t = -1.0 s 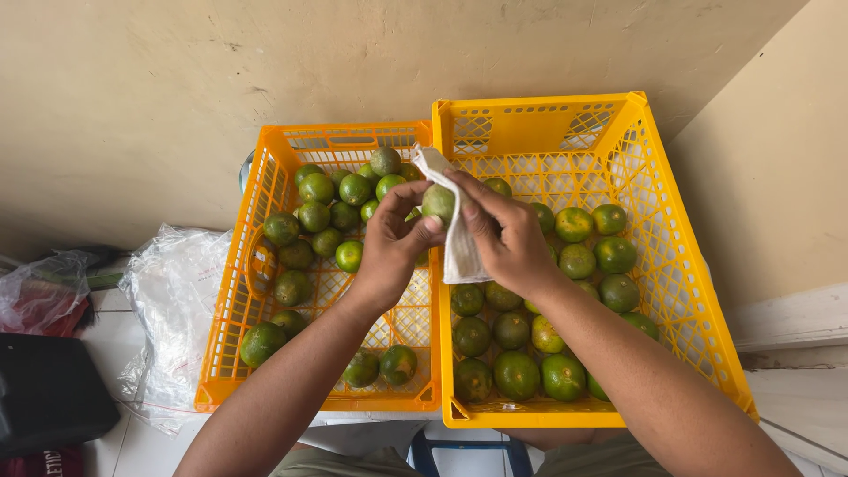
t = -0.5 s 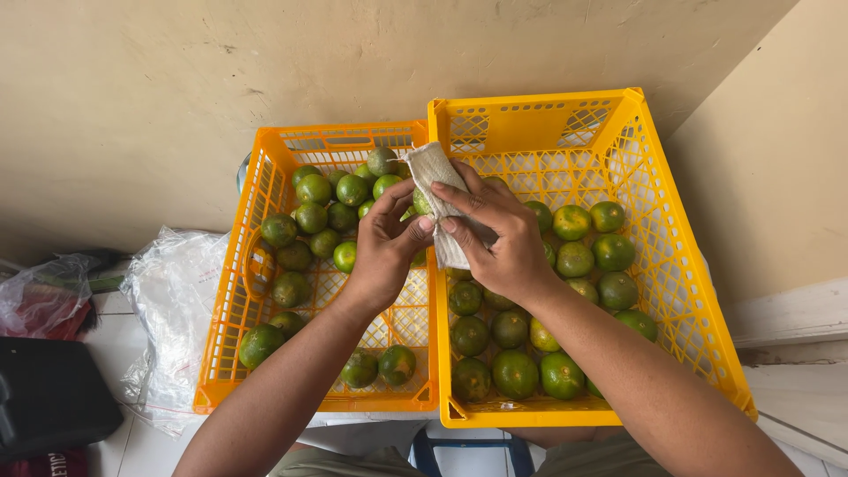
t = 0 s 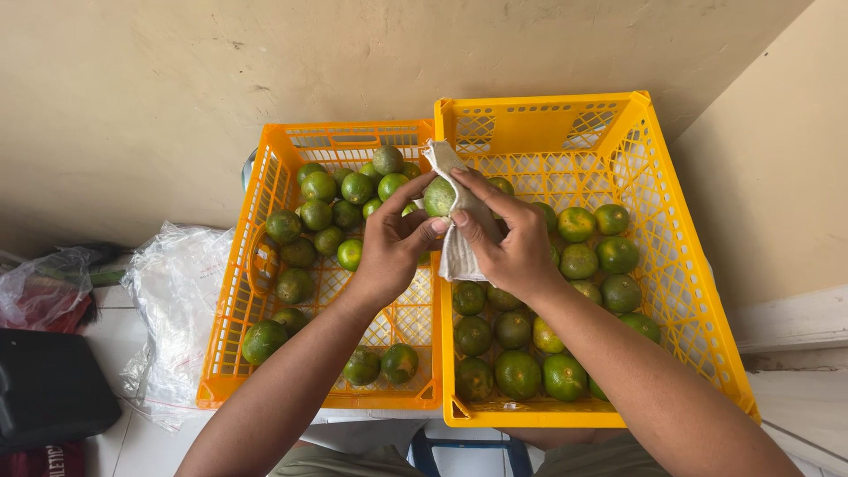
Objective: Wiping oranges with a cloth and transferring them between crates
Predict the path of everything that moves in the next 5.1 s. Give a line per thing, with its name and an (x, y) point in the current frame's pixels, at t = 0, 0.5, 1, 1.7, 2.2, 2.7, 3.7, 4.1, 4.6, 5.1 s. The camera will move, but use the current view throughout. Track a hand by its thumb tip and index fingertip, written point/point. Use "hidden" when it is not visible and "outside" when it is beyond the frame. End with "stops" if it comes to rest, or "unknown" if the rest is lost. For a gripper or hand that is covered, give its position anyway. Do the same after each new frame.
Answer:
green orange: (440, 197) (447, 205) (438, 199) (443, 205) (430, 201) (423, 206) (430, 206) (428, 215) (431, 216) (424, 219)
white cloth: (460, 219) (464, 229) (456, 228) (470, 231) (447, 221) (438, 207) (451, 212) (438, 204) (444, 213) (441, 228)
left hand: (445, 221)/(437, 178) (454, 229)/(442, 184) (444, 220)/(432, 173) (447, 223)/(440, 180) (423, 206)/(425, 184) (424, 203)/(427, 178) (424, 208)/(432, 178) (407, 204)/(423, 186) (413, 205)/(429, 197) (404, 196)/(435, 214)
right hand: (460, 209)/(454, 168) (478, 187)/(450, 166) (462, 203)/(449, 156) (480, 199)/(460, 210) (442, 216)/(433, 175) (443, 224)/(425, 185) (443, 224)/(440, 179) (445, 227)/(426, 192) (439, 227)/(430, 177) (441, 233)/(430, 179)

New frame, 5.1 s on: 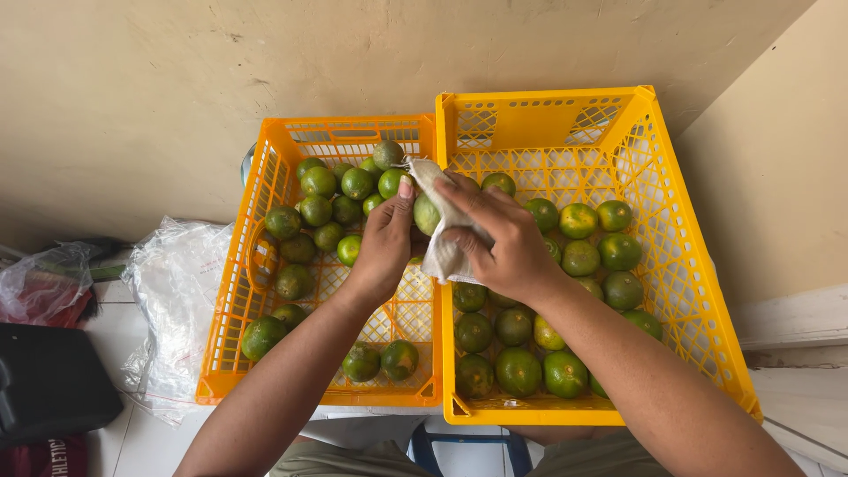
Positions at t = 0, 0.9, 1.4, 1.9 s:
green orange: (428, 213) (433, 199) stops
white cloth: (445, 223) (452, 207) (465, 222) (458, 227)
left hand: (408, 190)/(439, 209) (451, 222)/(432, 172) (457, 227)/(433, 183) (441, 209)/(434, 171)
right hand: (445, 228)/(434, 173) (458, 207)/(441, 177) (465, 198)/(447, 171) (466, 205)/(456, 184)

